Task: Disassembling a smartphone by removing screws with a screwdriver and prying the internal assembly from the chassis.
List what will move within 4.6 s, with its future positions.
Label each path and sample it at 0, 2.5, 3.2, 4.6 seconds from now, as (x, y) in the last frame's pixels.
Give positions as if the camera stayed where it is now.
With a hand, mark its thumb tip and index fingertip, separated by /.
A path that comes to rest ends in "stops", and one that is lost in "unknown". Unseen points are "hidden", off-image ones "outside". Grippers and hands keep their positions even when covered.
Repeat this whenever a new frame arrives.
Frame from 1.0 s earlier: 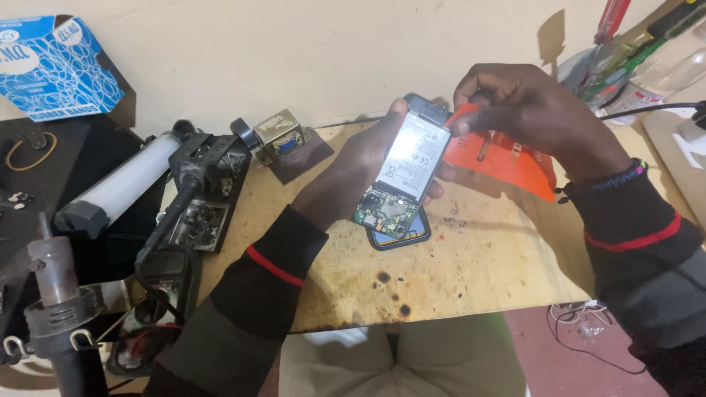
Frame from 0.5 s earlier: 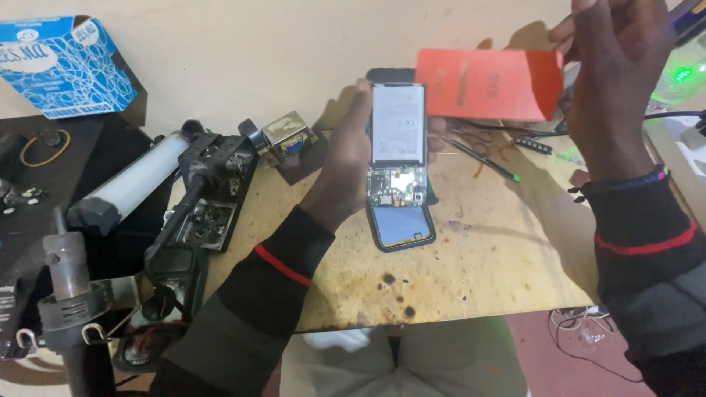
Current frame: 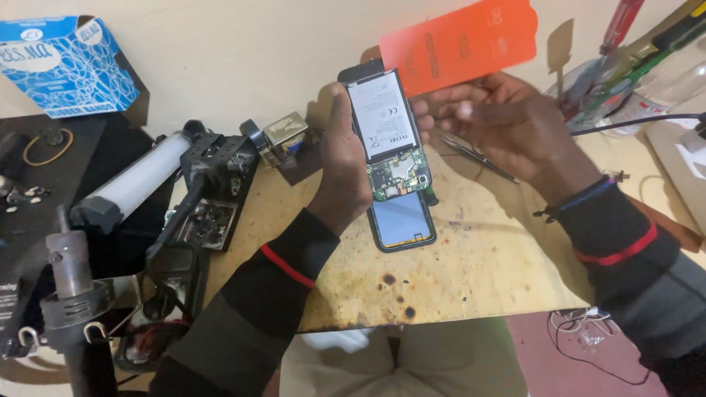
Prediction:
opened smartphone with battery and circuit board: (385, 131) (407, 157) (410, 164) (412, 167)
orange plastic sheet: (459, 47) (483, 97) (476, 120) (477, 124)
clear plastic bottle with white cap: (660, 88) hidden (567, 50) (587, 52)
left hand: (335, 90)/(408, 87) (377, 96)/(442, 127) (390, 101)/(449, 143) (395, 104)/(454, 142)
right hand: (465, 114)/(475, 103) (703, 28)/(682, 39) (510, 54)/(484, 66) (530, 55)/(494, 67)

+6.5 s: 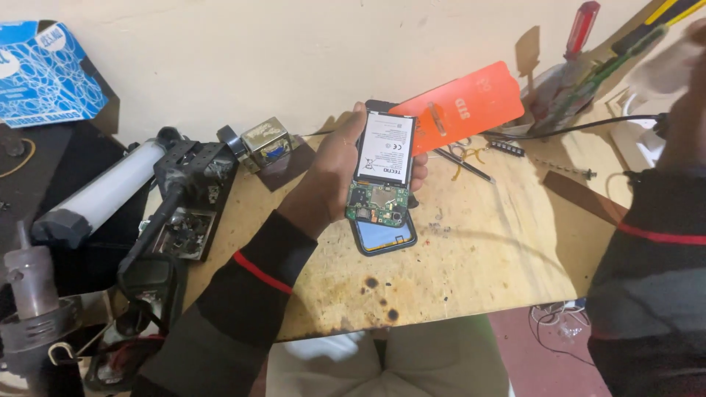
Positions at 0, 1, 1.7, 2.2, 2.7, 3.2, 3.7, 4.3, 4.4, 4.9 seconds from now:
opened smartphone with battery and circuit board: (384, 164) (384, 155) (375, 140) (385, 149) (386, 152) (384, 145) (386, 143) (391, 151) stops
orange plastic sheet: (459, 108) (457, 99) (434, 62) (455, 79) (449, 79) (452, 72) (453, 63) (450, 69) (450, 67) (455, 63)
clear plastic bottle with white cap: (665, 73) (624, 76) stops
left hand: (359, 103)/(418, 138) (358, 96)/(417, 129) (334, 87)/(405, 104) (347, 90)/(424, 111) (352, 91)/(427, 114) (358, 78)/(424, 109) (345, 78)/(425, 110) (353, 88)/(426, 109) (353, 82)/(427, 109) (364, 93)/(437, 114)

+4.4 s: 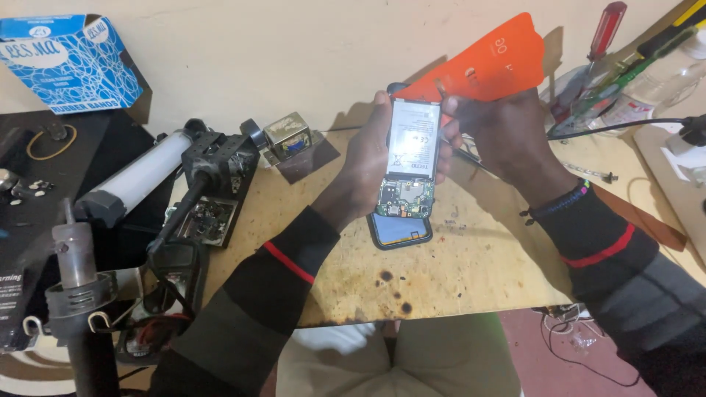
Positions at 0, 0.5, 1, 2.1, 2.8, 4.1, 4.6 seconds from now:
opened smartphone with battery and circuit board: (411, 151) (412, 156) (411, 157) (415, 171) (417, 164) (406, 145) (406, 139)
orange plastic sheet: (473, 69) (478, 66) (478, 53) (493, 58) (522, 61) (534, 54) (506, 61)
left hand: (376, 83)/(449, 111) (387, 94)/(459, 116) (393, 96)/(451, 131) (410, 112)/(453, 157) (410, 106)/(454, 155) (379, 84)/(442, 115) (374, 76)/(443, 117)
right hand: (447, 103)/(454, 113) (450, 98)/(454, 92) (451, 86)/(467, 93) (438, 107)/(444, 90) (449, 95)/(487, 111) (461, 96)/(492, 108) (445, 105)/(457, 99)

